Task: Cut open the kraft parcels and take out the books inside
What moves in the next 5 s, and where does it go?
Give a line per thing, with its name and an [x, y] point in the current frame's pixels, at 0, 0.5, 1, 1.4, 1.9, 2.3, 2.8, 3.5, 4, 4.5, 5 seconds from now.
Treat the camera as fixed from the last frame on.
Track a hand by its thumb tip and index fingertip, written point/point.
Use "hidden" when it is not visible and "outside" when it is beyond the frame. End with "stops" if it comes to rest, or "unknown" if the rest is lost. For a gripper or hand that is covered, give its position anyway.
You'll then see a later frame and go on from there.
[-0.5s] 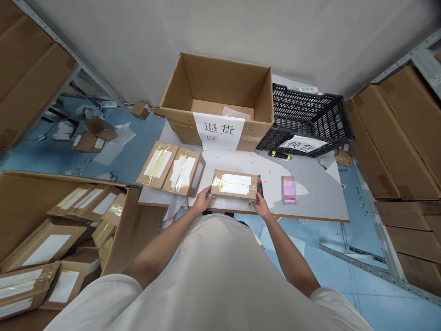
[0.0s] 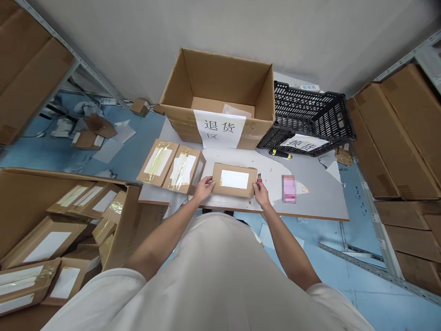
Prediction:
red and black utility knife: [260, 181] [260, 181] [260, 181] [259, 187] [261, 165] [229, 176] [226, 175] [270, 183] [274, 187] [268, 185] [274, 198]
left hand: [215, 182]/[214, 177] [218, 191]/[213, 176] [215, 185]/[210, 177] [218, 188]/[219, 184] [221, 197]/[229, 188] [223, 195]/[230, 185] [222, 194]/[229, 185] [221, 194]/[231, 186] [232, 191]/[231, 171] [233, 189]/[232, 165] [233, 189]/[232, 165]
right hand: [254, 184]/[253, 183] [252, 195]/[251, 181] [253, 187]/[255, 180] [259, 186]/[260, 183] [257, 179]/[258, 167] [233, 183]/[225, 175] [235, 181]/[224, 174] [283, 189]/[265, 182] [277, 194]/[276, 184] [269, 190]/[267, 181] [278, 202]/[273, 193]

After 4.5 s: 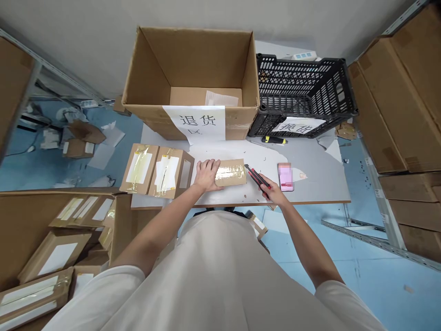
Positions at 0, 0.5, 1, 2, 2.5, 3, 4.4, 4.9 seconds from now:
red and black utility knife: [258, 179] [266, 193] [245, 173] [261, 174] [260, 185] [263, 189] [250, 175] [254, 183]
left hand: [223, 187]/[220, 161] [223, 186]/[220, 161] [217, 180]/[216, 169] [212, 171]/[204, 163] [223, 185]/[222, 161] [225, 186]/[223, 162] [205, 182]/[203, 174] [206, 192]/[202, 184]
right hand: [260, 184]/[260, 173] [271, 196]/[267, 186] [245, 176]/[245, 175] [258, 177]/[259, 176] [261, 191]/[264, 181] [263, 196]/[263, 183] [248, 180]/[250, 177] [252, 188]/[254, 184]

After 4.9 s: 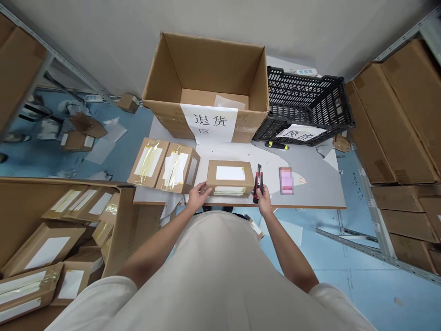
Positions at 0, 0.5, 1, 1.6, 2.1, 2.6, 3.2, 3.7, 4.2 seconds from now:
red and black utility knife: [258, 183] [255, 168] [222, 172] [267, 179] [280, 184] [267, 191] [267, 201] [272, 195] [251, 172]
left hand: [211, 189]/[207, 182] [220, 189]/[225, 185] [218, 188]/[225, 184] [220, 188]/[226, 184] [223, 188]/[227, 184] [229, 191]/[231, 164] [230, 191]/[231, 165] [236, 186]/[226, 162] [219, 182]/[220, 172]
right hand: [257, 187]/[258, 184] [254, 177]/[253, 168] [233, 177]/[219, 172] [285, 184]/[263, 178] [286, 193]/[279, 182] [268, 195]/[269, 185] [266, 208]/[265, 197] [272, 200]/[270, 197] [251, 175]/[250, 172]

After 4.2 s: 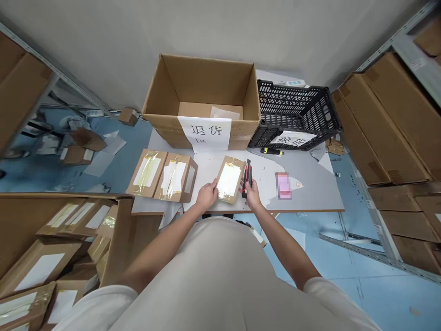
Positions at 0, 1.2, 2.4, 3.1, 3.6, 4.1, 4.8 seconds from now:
red and black utility knife: [247, 178] [262, 179] [262, 196] [258, 185] [256, 196] stops
left hand: [217, 189]/[217, 179] [222, 186]/[219, 167] [227, 193]/[225, 169] [224, 191]/[224, 175] [221, 190]/[224, 184] [218, 190]/[217, 175] [221, 195]/[216, 196]
right hand: [248, 181]/[246, 178] [261, 183]/[261, 179] [262, 203]/[261, 193] [254, 193]/[257, 187] [238, 179]/[236, 171] [239, 170]/[237, 171] [238, 189]/[238, 178]

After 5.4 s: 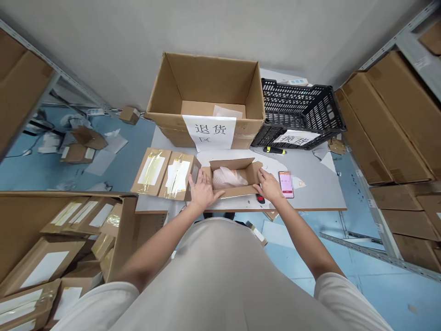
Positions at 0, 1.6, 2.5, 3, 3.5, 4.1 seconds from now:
small taped kraft parcel: [232, 179] [230, 175] [213, 178] stops
white translucent wrapping sleeve: [228, 177] [232, 164] [229, 178] [193, 161] [187, 149] [187, 149]
small pink book: hidden [234, 166] [236, 180] [255, 162] [236, 149] [230, 157]
left hand: [219, 188]/[211, 174] [225, 190]/[207, 169] [219, 179]/[218, 172] [184, 163]/[187, 150] [224, 181]/[212, 150] [207, 170]/[210, 165]
right hand: [255, 185]/[256, 172] [242, 167]/[241, 165] [230, 178]/[229, 168] [259, 163]/[260, 158] [242, 148]/[246, 140] [244, 133]/[240, 133]

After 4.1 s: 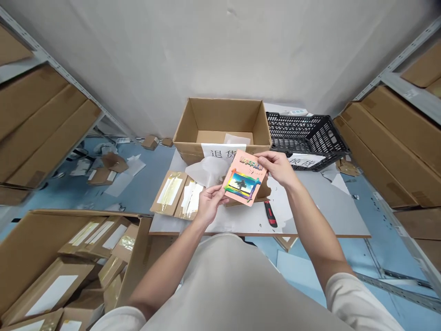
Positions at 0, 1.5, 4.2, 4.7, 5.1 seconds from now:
small taped kraft parcel: [249, 195] [249, 195] [241, 189] [306, 225] outside
white translucent wrapping sleeve: [208, 171] [208, 171] [212, 180] [258, 188] [309, 258]
left hand: [225, 189]/[226, 186] [232, 192]/[234, 192] [225, 207]/[224, 202] [275, 238]/[273, 212] [318, 299]/[325, 282]

